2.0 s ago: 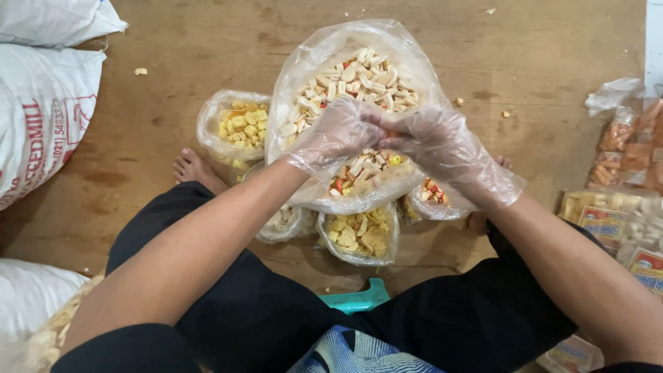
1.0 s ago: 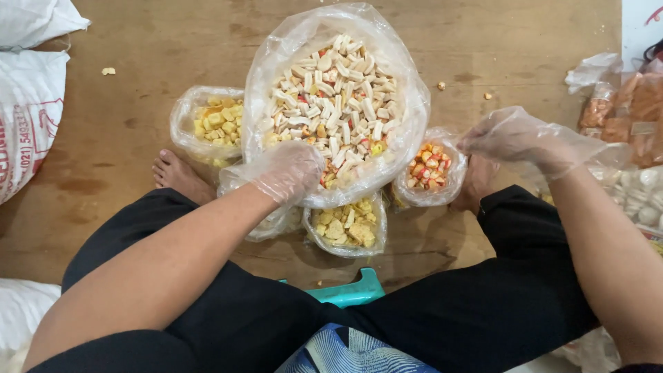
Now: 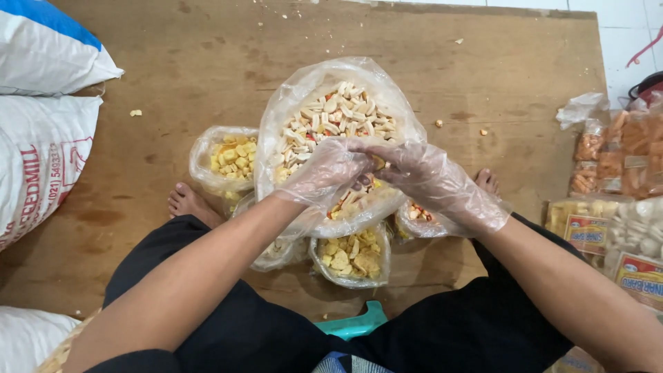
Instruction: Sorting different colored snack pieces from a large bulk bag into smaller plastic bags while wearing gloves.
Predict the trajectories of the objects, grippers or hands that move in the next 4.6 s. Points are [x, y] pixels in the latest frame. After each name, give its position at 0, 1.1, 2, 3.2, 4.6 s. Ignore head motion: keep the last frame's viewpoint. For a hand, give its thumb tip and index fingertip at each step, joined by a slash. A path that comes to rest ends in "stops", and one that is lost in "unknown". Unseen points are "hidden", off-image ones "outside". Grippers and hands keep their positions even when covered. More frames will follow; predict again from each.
orange-red snack piece: hidden hidden hidden [365, 152] [471, 169]
left hand: [368, 164]/[374, 156] [375, 159]/[374, 158] [307, 205]/[301, 217] [370, 150]/[366, 155] [320, 200]/[340, 206]
right hand: [373, 177]/[362, 146] [383, 170]/[390, 169] [447, 197]/[441, 183] [356, 163]/[355, 158] [478, 173]/[473, 181]

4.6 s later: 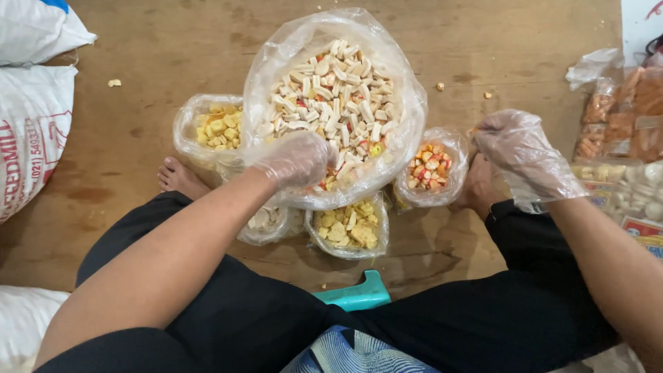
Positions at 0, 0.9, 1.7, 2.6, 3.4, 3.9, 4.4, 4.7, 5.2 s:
orange-red snack piece: [473, 132] [457, 151] hidden hidden hidden hidden hidden hidden hidden
orange and red snack piece: hidden hidden hidden [326, 105] [456, 111] hidden hidden hidden hidden
left hand: [313, 169]/[334, 175] [313, 175]/[309, 183] [300, 117]/[302, 129] [318, 104]/[318, 97] [276, 172]/[275, 174] [288, 163]/[285, 173] [289, 149]/[290, 159] [324, 133]/[330, 137] [353, 116]/[344, 126]
right hand: [481, 136]/[475, 144] [451, 158]/[449, 155] [431, 141]/[429, 126] [318, 125]/[317, 96] [447, 127]/[447, 120] [467, 161]/[447, 136] [457, 150]/[446, 143] [468, 93]/[452, 83] [365, 135]/[358, 120]

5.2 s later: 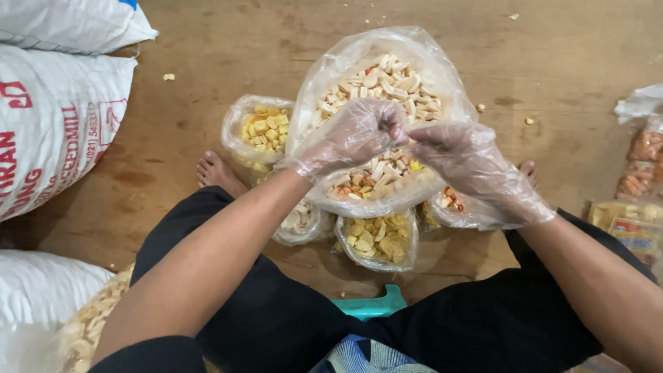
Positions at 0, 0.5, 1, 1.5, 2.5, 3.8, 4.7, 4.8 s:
red-edged white snack piece: hidden hidden hidden hidden [340, 118] [352, 127] [387, 116] [391, 116]
left hand: [404, 132]/[395, 141] [362, 146]/[365, 162] [399, 146]/[403, 155] [401, 162]/[396, 173] [338, 116]/[344, 113] [347, 130]/[351, 125] [380, 120]/[383, 115] [385, 120]/[390, 116]
right hand: [414, 151]/[407, 136] [509, 135]/[493, 128] [495, 189]/[487, 187] [467, 126]/[456, 115] [403, 147]/[398, 144] [376, 132]/[378, 127] [402, 137]/[401, 142] [406, 128]/[406, 136]

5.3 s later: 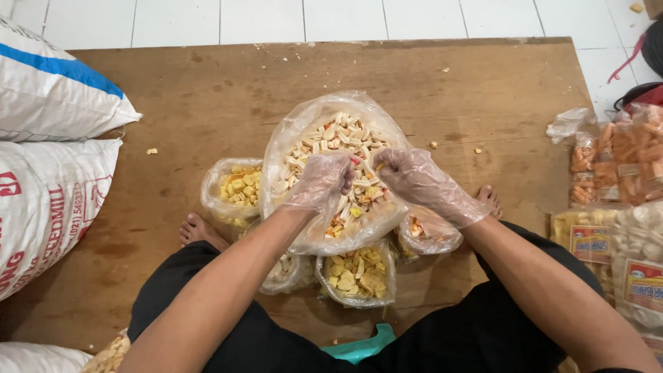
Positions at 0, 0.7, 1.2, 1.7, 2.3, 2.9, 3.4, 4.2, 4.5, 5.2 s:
red-edged white snack piece: [355, 160] [362, 156] [363, 155] [360, 166] hidden hidden [414, 148] hidden hidden hidden
left hand: [351, 169]/[358, 163] [359, 161]/[366, 158] [363, 166]/[368, 155] [365, 166]/[366, 169] [393, 169]/[393, 183] [386, 162]/[381, 170] [340, 162]/[336, 164] [317, 201]/[315, 209] [329, 197]/[326, 202] [378, 171]/[377, 162]
right hand: [380, 176]/[370, 171] [377, 157]/[378, 158] [387, 158]/[386, 156] [448, 191]/[435, 187] [403, 179]/[397, 157] [376, 165]/[374, 158] [415, 156]/[406, 152] [444, 198]/[432, 180] [420, 166]/[413, 152] [364, 174]/[354, 155]

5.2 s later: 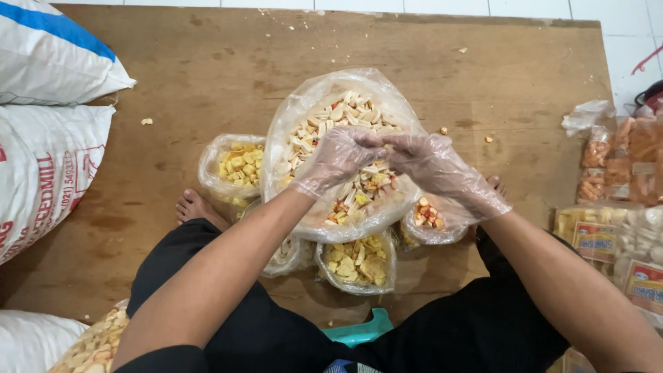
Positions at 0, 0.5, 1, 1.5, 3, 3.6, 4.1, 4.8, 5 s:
red and white snack piece: hidden hidden hidden [393, 158] [447, 182] hidden hidden hidden hidden
orange and cream snack piece: hidden hidden hidden hidden hidden hidden hidden [378, 138] [389, 128]
left hand: [388, 155]/[386, 146] [384, 181]/[388, 185] [381, 184]/[377, 189] [393, 162]/[397, 160] [306, 200]/[304, 201] [319, 191]/[317, 196] [330, 181]/[328, 183] [377, 142]/[371, 135] [369, 136]/[365, 130]
right hand: [374, 159]/[363, 137] [455, 153]/[446, 142] [460, 191]/[450, 184] [455, 154]/[445, 136] [452, 187]/[443, 182] [449, 190]/[441, 188] [437, 183]/[426, 164] [376, 144]/[375, 134] [388, 135]/[384, 126]

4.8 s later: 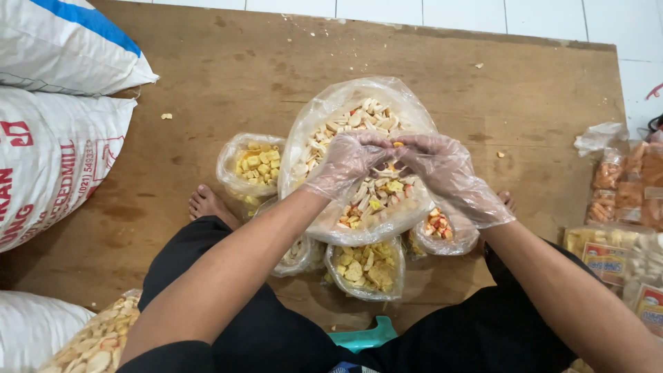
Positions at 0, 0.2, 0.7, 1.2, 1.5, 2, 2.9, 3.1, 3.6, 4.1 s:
orange and cream snack piece: [398, 144] [411, 135] [474, 143] hidden hidden hidden hidden hidden hidden hidden
left hand: [396, 148]/[390, 142] [389, 142]/[384, 136] [357, 143]/[352, 139] [333, 169]/[335, 175] [333, 177]/[334, 181] [339, 178]/[338, 181] [321, 180]/[319, 186] [313, 165]/[314, 172] [316, 155]/[322, 159] [326, 163]/[339, 164]
right hand: [397, 150]/[396, 140] [409, 142]/[406, 133] [479, 153]/[468, 145] [464, 208]/[456, 203] [463, 205]/[453, 193] [445, 147]/[437, 135] [356, 141]/[361, 135] [356, 136]/[358, 132] [351, 153]/[357, 154] [352, 152]/[358, 151]

